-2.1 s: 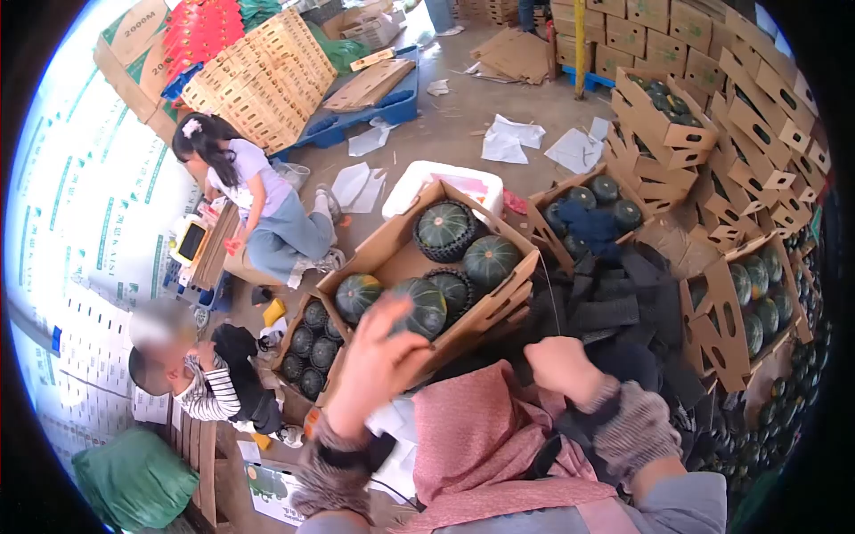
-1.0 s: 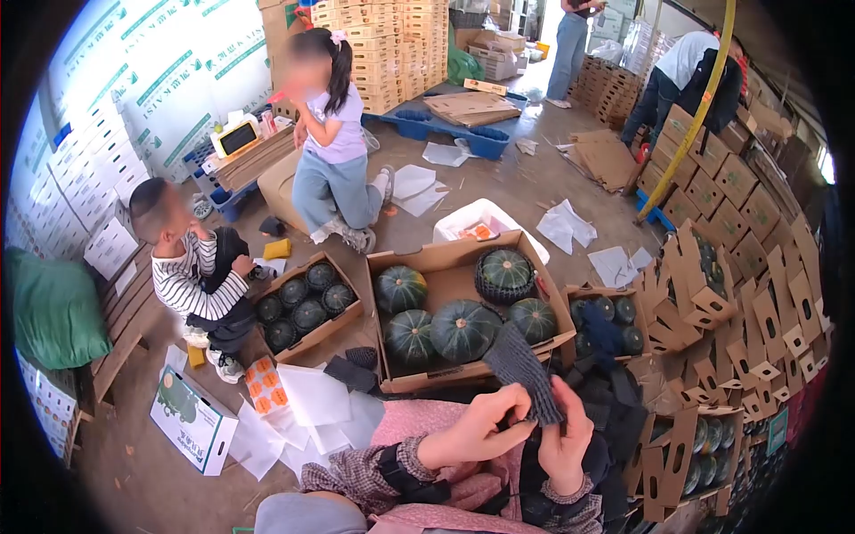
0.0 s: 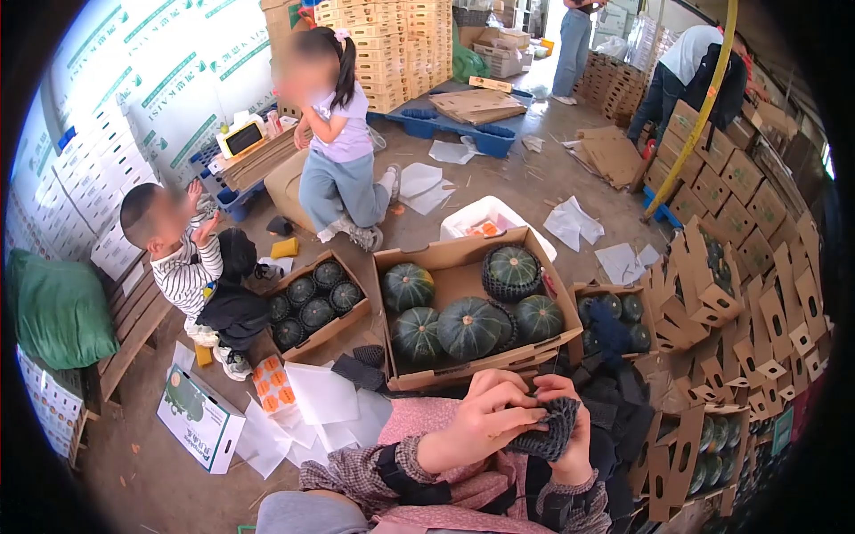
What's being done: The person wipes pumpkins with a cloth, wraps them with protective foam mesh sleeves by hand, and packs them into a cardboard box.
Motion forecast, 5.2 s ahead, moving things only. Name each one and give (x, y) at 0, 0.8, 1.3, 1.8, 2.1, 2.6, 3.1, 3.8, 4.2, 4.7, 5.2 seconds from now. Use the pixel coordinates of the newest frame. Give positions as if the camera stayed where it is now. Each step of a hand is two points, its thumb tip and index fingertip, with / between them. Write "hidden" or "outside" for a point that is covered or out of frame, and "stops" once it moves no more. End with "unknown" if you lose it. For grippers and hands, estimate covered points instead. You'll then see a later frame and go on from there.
dark green pumpkin: (469, 328) (469, 328) (491, 314) (494, 312) (490, 312) (469, 261) (463, 281) (457, 276) stops
green pumpkin with yellow patch: (407, 286) (407, 286) (407, 286) (407, 286) (407, 286) (407, 286) (407, 286) (434, 279) (527, 324) (508, 316) (507, 316)
black foam mesh sleeve: (545, 427) (469, 361) (488, 333) (492, 334) (488, 334) (468, 276) (464, 292) (453, 282) stops
black foam mesh sleeve: hidden hidden hidden hidden hidden hidden hidden hidden hidden (548, 407) (566, 412)
left hand: (535, 424)/(537, 414) (435, 355)/(429, 353) (467, 280)/(464, 284) (484, 329)/(490, 281) (483, 338)/(481, 286) (460, 286)/(476, 224) (451, 305)/(465, 255) (442, 305)/(452, 254) (530, 381)/(535, 370) (524, 417)/(522, 430) (498, 352)/(528, 317)
right hand: (529, 425)/(540, 398) (510, 339)/(515, 329) (517, 287)/(518, 291) (521, 312)/(516, 290) (522, 316)/(517, 291) (505, 264)/(504, 265) (490, 261)/(492, 271) (494, 426)/(503, 416) (503, 416)/(502, 410) (532, 439)/(533, 416) (576, 431)/(578, 414)

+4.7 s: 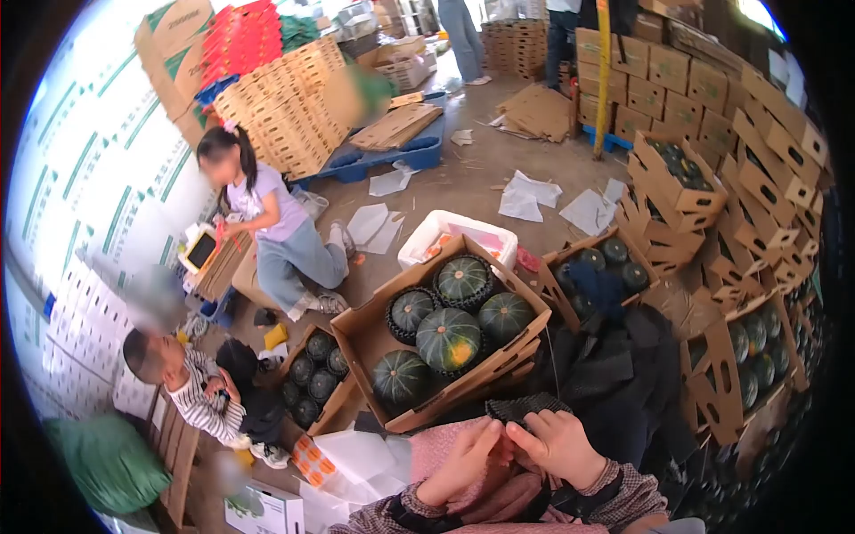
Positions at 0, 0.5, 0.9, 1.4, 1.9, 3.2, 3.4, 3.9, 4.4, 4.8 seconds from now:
green pumpkin with yellow patch: (449, 339) (447, 340) (452, 331) (455, 311) (455, 311) (455, 311) (455, 311) (444, 335) (433, 344) (435, 341)
black foam mesh sleeve: (524, 410) (542, 408) (607, 435) (563, 409) (539, 397) (467, 340) (458, 315) (447, 357) (439, 370) (439, 367)
left hand: (502, 427)/(507, 439) (454, 375)/(462, 335) (444, 318)/(442, 297) (544, 452)/(516, 447) (523, 426)/(524, 405) (451, 332)/(459, 335) (439, 284)/(431, 284) (409, 318)/(395, 316) (429, 370)/(415, 325) (431, 360)/(412, 323)
right hand: (521, 444)/(506, 426) (569, 420)/(561, 404) (587, 469)/(616, 452) (571, 446)/(587, 436) (553, 417)/(564, 404) (513, 304)/(516, 303) (479, 281)/(487, 286) (468, 299)/(484, 298) (466, 343)/(444, 313) (466, 337)/(453, 313)

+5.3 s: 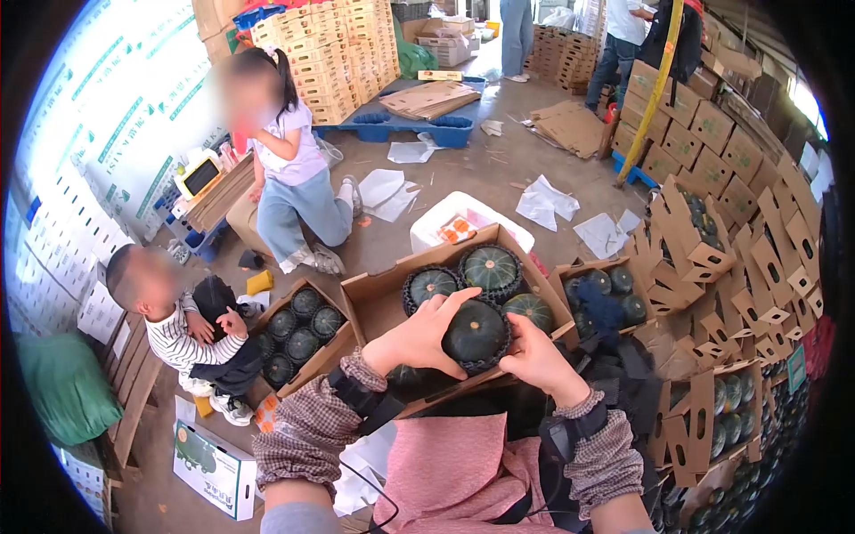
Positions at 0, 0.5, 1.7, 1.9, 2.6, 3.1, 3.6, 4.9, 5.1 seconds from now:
green pumpkin with yellow patch: (474, 332) (386, 300) (384, 312) stops
large striped green pumpkin: (407, 376) (407, 376) (423, 361) (477, 339) (470, 337) stops
black foam mesh sleeve: (478, 359) (392, 316) (388, 337) stops
black foam mesh sleeve: hidden hidden hidden hidden (546, 456) (529, 405) (546, 448) (544, 455) (535, 458)
left hand: (462, 374)/(474, 292) (380, 327)/(392, 261) (442, 382)/(425, 334) (490, 376)/(481, 311) (541, 448)/(530, 454) (498, 433)/(501, 414) (536, 445)/(542, 428) (513, 450)/(515, 456) (511, 444)/(506, 454)
right hand: (499, 356)/(506, 316) (403, 306)/(403, 297) (493, 450)/(496, 443) (508, 438)/(516, 433) (532, 478)/(559, 457) (538, 436)/(549, 408) (546, 441)/(553, 413) (569, 470)/(542, 464) (562, 461)/(532, 452)

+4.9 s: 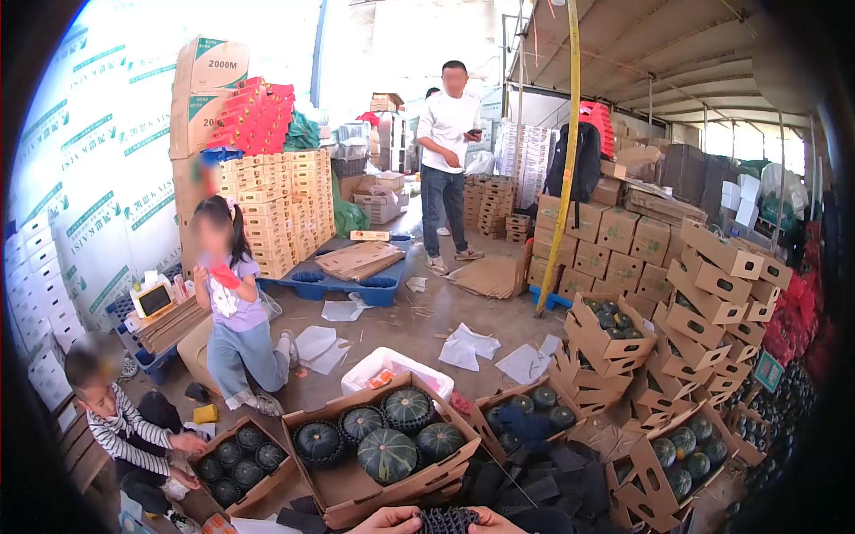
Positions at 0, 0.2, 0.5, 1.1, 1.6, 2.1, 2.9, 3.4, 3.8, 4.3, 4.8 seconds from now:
large striped green pumpkin: (387, 455) (387, 455) (389, 453) (399, 449) (401, 438) (394, 438) (393, 438) (394, 440) (397, 438) (392, 435) (388, 439)
black foam mesh sleeve: (448, 521) (447, 506) (463, 482) (486, 487) (504, 490) (416, 525) (388, 445) (397, 450) (399, 447) (389, 454) (384, 461)
left hand: (422, 521)/(429, 528) (420, 517)/(421, 527) (394, 470)/(373, 454) (417, 459)/(376, 428) (429, 477)/(428, 458) (400, 520)/(417, 527) (364, 418)/(364, 425) (365, 423)/(368, 431) (375, 423)/(369, 404) (400, 440)/(385, 419) (397, 444)/(382, 422)
right hand: (467, 526)/(445, 526) (457, 519)/(435, 518) (453, 484)/(440, 482) (471, 498)/(456, 495) (472, 510)/(461, 509) outside (417, 413)/(425, 424) (416, 420)/(420, 432) (424, 420)/(430, 419) (420, 437)/(415, 424) (421, 437)/(414, 424)

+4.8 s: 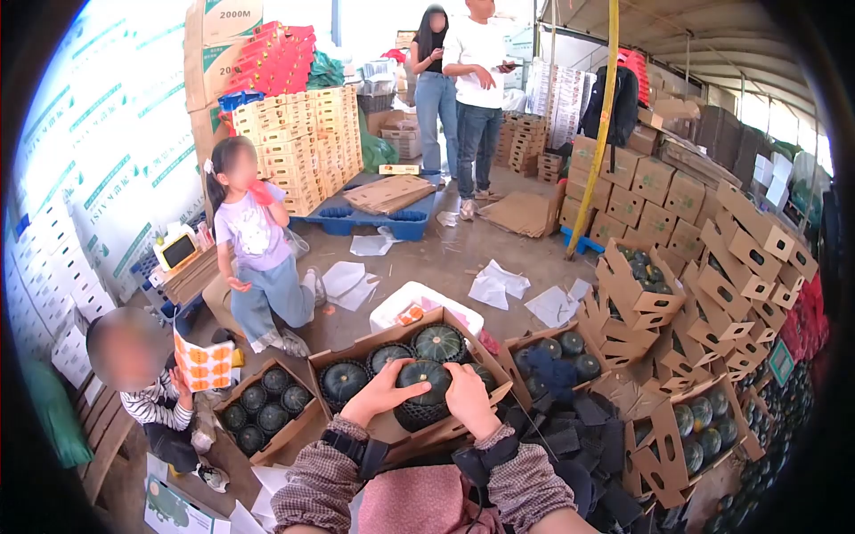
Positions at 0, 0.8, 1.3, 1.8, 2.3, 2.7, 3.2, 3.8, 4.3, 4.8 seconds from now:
large striped green pumpkin: (423, 384) (403, 399) (360, 416) (362, 415) (366, 425) stops
round striped green pumpkin: (481, 376) (481, 376) (481, 376) (481, 376) (481, 376) (481, 376) (479, 376) (377, 419) stops
black foam mesh sleeve: (421, 413) (407, 409) (366, 422) (369, 424) (370, 434) (345, 436) stops
left hand: (428, 387)/(413, 363) (393, 424)/(384, 362) (347, 430)/(358, 385) (352, 429)/(366, 382) (352, 432)/(376, 390) (425, 406)/(434, 366) (496, 377)/(469, 350) (435, 459)/(432, 433) (472, 483)/(464, 486) (477, 483)/(474, 476)
right hand: (453, 379)/(446, 365) (439, 381)/(439, 393) (397, 431)/(401, 409) (400, 427)/(403, 394) (393, 423)/(383, 384) (526, 407)/(532, 405) (469, 504)/(476, 497) (488, 481)/(497, 471) (497, 477)/(489, 464) (480, 494)/(495, 483)

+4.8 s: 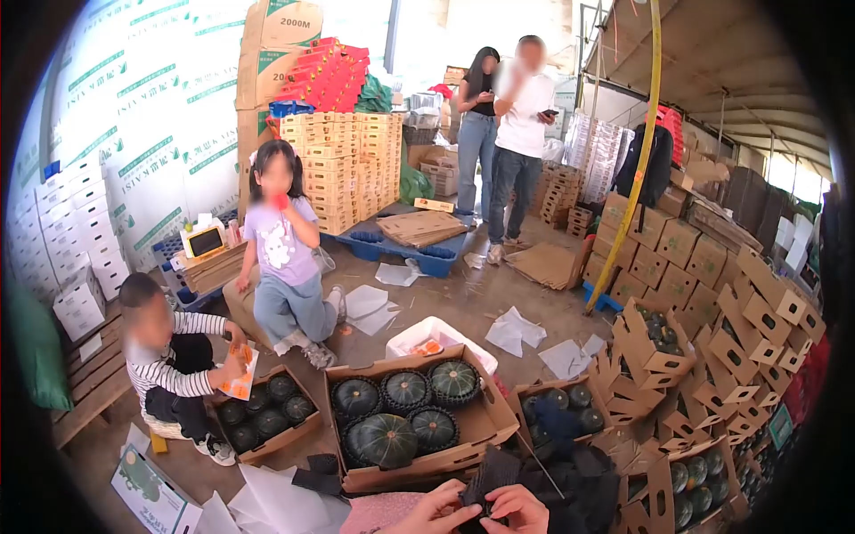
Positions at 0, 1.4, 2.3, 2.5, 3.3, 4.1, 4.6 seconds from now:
round striped green pumpkin: (386, 441) (386, 441) (386, 441) (425, 420) (439, 411) (479, 408) (470, 417)
black foam mesh sleeve: (492, 483) (497, 507) (395, 437) (425, 425) (432, 433) (474, 417) (461, 421)
left hand: (479, 509)/(476, 503) (485, 518)/(482, 505) (379, 411)/(377, 409) (409, 397)/(406, 398) (436, 417)/(428, 388) (457, 446)/(463, 436) (448, 447)/(453, 437)
right hand: (479, 520)/(497, 510) (485, 513)/(492, 492) (418, 425)/(418, 426) (447, 405)/(452, 404) (464, 409)/(459, 398) (493, 427)/(466, 392) (466, 434)/(459, 391)

